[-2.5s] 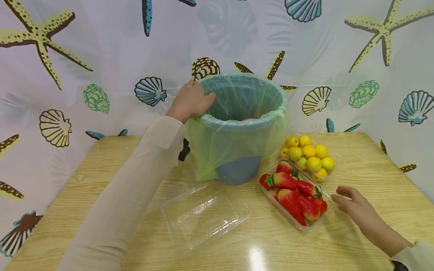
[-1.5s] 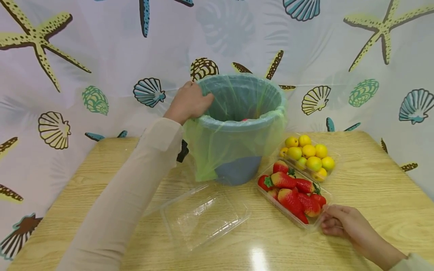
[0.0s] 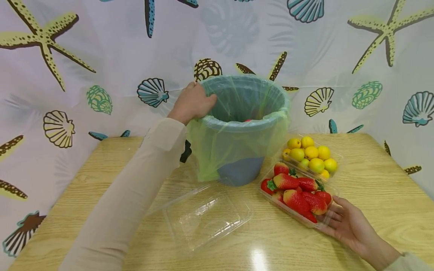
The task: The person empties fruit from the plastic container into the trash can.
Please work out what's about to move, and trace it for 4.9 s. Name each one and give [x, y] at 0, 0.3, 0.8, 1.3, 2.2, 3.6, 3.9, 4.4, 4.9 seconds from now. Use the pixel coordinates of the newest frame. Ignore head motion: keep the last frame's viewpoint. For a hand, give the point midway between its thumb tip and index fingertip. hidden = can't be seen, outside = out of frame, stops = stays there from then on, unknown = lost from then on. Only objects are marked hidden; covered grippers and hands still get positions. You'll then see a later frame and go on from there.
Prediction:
clear plastic tray: [298, 198] [297, 198] [298, 191] [312, 174] [323, 142] [324, 93] [320, 84] [298, 82] [285, 82]
pile of red strawberries: [297, 192] [295, 192] [298, 186] [310, 167] [322, 136] [322, 88] [317, 79] [296, 77] [284, 78]
right hand: [303, 192] [303, 193] [306, 190] [318, 172] [324, 141] [327, 97] [323, 88] [307, 81] [293, 79]

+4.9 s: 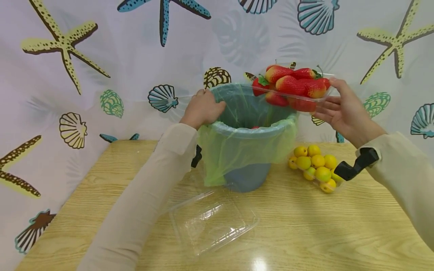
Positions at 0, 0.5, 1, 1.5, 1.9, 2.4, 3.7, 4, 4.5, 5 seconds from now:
clear plastic tray: [294, 90] [273, 91] [261, 93] [257, 96] [256, 98] [254, 100] [248, 103] [247, 104] [247, 103] [249, 99]
pile of red strawberries: [292, 87] [271, 87] [260, 89] [255, 92] [253, 97] [248, 110] [234, 117] [233, 116] [228, 115] [224, 115]
right hand: [302, 88] [282, 83] [270, 84] [265, 87] [263, 88] [257, 93] [254, 97] [252, 99] [253, 99] [257, 95]

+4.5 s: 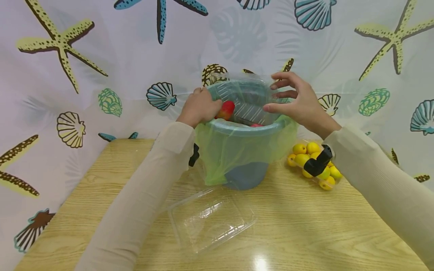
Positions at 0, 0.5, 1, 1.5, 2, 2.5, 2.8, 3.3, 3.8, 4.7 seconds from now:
clear plastic tray: [245, 100] [247, 96] [255, 90] [271, 84] [296, 81] [314, 82] [322, 85] [339, 93] [351, 112] hidden
pile of red strawberries: [227, 113] [223, 112] [223, 113] [244, 124] stops
right hand: [251, 96] [255, 93] [266, 86] [279, 82] [299, 86] [318, 88] [328, 91] [342, 100] [354, 116] unknown

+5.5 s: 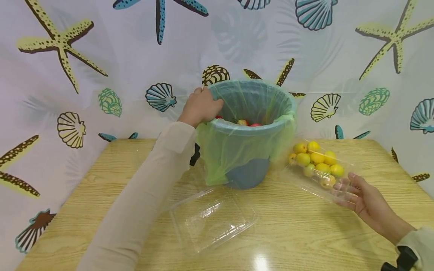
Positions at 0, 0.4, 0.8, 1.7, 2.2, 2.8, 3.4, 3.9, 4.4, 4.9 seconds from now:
clear plastic tray: [320, 173] [310, 184] [306, 193] [299, 198] stops
right hand: [323, 172] [316, 181] [310, 191] [305, 193] [313, 183] [313, 172] [312, 169] [313, 169] [313, 166] [311, 165]

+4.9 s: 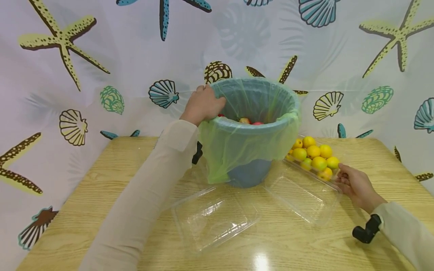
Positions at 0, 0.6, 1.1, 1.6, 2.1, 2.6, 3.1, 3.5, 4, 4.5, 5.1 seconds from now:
clear plastic tray: [312, 160] [314, 161] [317, 161] [317, 162] [319, 159] [320, 156] [327, 146] [333, 132] [338, 114] [337, 97] [330, 86]
pile of small yellow fruits: [312, 157] [314, 158] [317, 158] [316, 159] [318, 155] [319, 152] [325, 142] [332, 129] [336, 110] [334, 93] [327, 82]
right hand: [314, 163] [314, 164] [315, 160] [318, 161] [317, 159] [319, 155] [324, 146] [333, 135] [343, 119] [342, 104] [334, 91]

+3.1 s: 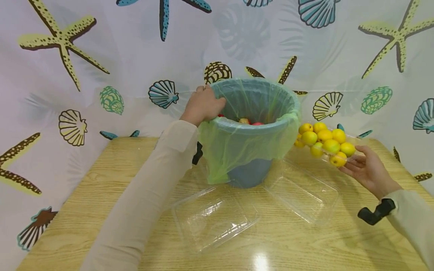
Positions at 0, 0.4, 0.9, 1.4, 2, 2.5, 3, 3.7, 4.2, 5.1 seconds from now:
clear plastic tray: [326, 146] [332, 133] [337, 114] [336, 97] [329, 87] [307, 85] [290, 86] [275, 88] [269, 93] [261, 99]
pile of small yellow fruits: [325, 142] [331, 130] [335, 110] [333, 93] [326, 82] [302, 80] [287, 82] [274, 86] [269, 90] [259, 100]
right hand: [323, 146] [332, 135] [342, 119] [342, 104] [333, 92] [313, 88] [298, 86] [286, 84] [277, 81] [265, 85]

